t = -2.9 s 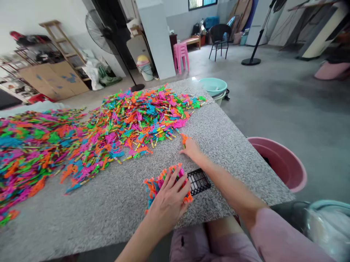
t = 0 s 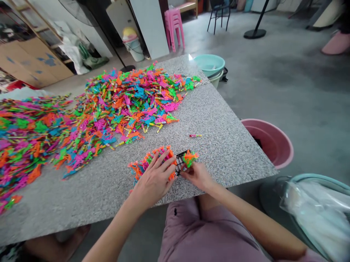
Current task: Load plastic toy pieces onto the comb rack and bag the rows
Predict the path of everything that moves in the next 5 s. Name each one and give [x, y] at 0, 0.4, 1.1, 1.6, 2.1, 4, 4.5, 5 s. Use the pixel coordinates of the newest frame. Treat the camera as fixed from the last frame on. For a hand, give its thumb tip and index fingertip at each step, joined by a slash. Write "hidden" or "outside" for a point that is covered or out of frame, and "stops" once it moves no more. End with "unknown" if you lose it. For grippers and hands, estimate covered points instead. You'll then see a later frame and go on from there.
green and orange toy guns: [189, 158] [176, 171] hidden hidden hidden hidden hidden hidden
left hand: [174, 177]/[178, 170] [175, 176]/[181, 162] [121, 122]/[123, 121] [174, 185]/[176, 163] [175, 178]/[178, 162] unknown
right hand: [184, 173]/[184, 172] [183, 173]/[178, 170] [154, 127]/[153, 123] [188, 142]/[182, 142] [189, 146]/[187, 145] [189, 151]/[192, 145] unknown

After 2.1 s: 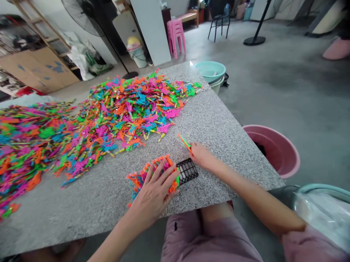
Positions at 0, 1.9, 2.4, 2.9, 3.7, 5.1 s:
pink plastic toy gun: hidden [171, 114] [171, 114] [171, 114] [189, 135] [177, 164]

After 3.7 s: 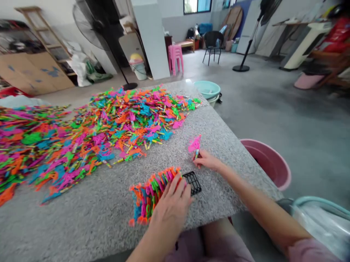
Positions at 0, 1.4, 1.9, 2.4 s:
pink plastic toy gun: [195, 146] [184, 175] stops
blue plastic toy gun: [166, 135] [166, 135] [174, 147] [178, 158]
left hand: [191, 196]/[190, 185] [192, 201]/[193, 194] [190, 228]/[198, 202] [143, 167]/[150, 157]
right hand: [193, 160]/[193, 159] [185, 167]/[176, 162] [178, 150]/[177, 151] [179, 166]/[179, 156]

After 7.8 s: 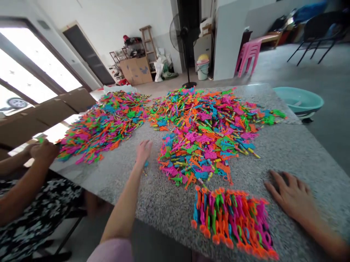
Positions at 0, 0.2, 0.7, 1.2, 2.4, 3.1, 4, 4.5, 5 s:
black comb rack with toy row: [234, 222] [234, 222] [234, 222] [232, 217] [225, 223] [220, 217] [214, 222] [215, 217] [218, 217]
blue and orange toy guns: hidden hidden hidden hidden [256, 227] [241, 224] hidden hidden hidden
left hand: [156, 145]/[153, 142] [159, 163]/[153, 160] [237, 196]/[230, 174] [262, 245]/[271, 226] [265, 252]/[265, 238] [254, 243]/[260, 230] outside/[259, 235] [262, 253]/[258, 232] [258, 247]/[257, 227]

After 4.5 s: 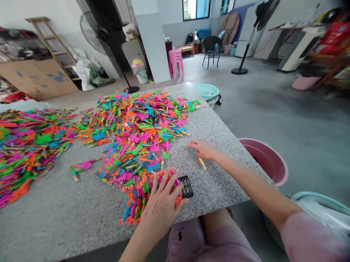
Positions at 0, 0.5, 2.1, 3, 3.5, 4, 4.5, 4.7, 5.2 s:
orange and blue toy guns: [200, 158] [200, 154] [175, 174] hidden hidden hidden hidden hidden hidden
green and pink toy guns: hidden hidden hidden [193, 188] [181, 198] [183, 197] [181, 197] [182, 196] [185, 196]
left hand: [186, 198]/[184, 187] [184, 196]/[184, 184] [188, 203]/[184, 193] [182, 200]/[185, 194] [181, 206]/[187, 185] [182, 202]/[186, 182] [182, 200]/[186, 184] [183, 202]/[186, 185] [185, 204]/[186, 187]
right hand: [200, 150]/[189, 146] [209, 149]/[206, 145] [172, 177]/[168, 174] [187, 198]/[186, 195] [182, 195]/[178, 192] [184, 199]/[183, 198] [183, 199]/[182, 200] [183, 200]/[181, 200] [184, 200]/[183, 202]

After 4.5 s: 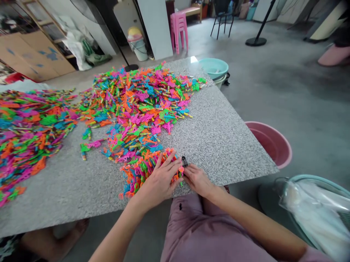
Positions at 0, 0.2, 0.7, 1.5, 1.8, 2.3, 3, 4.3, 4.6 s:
green and pink toy guns: [181, 175] [182, 175] [185, 174] [184, 174] [200, 194] [204, 205] [220, 222] [219, 236] [219, 236]
left hand: [181, 178]/[185, 164] [182, 180]/[186, 165] [184, 181]/[186, 167] [184, 182]/[186, 168] [189, 184]/[189, 168] [197, 216]/[199, 210] [215, 225]/[211, 211] [221, 246]/[223, 241] [218, 248]/[221, 248]
right hand: [182, 177]/[181, 178] [183, 178]/[180, 178] [184, 178]/[183, 179] [182, 179]/[184, 181] [184, 176]/[187, 176] [218, 186]/[215, 185] [229, 227]/[223, 214] [217, 241]/[226, 254] [217, 242]/[225, 256]

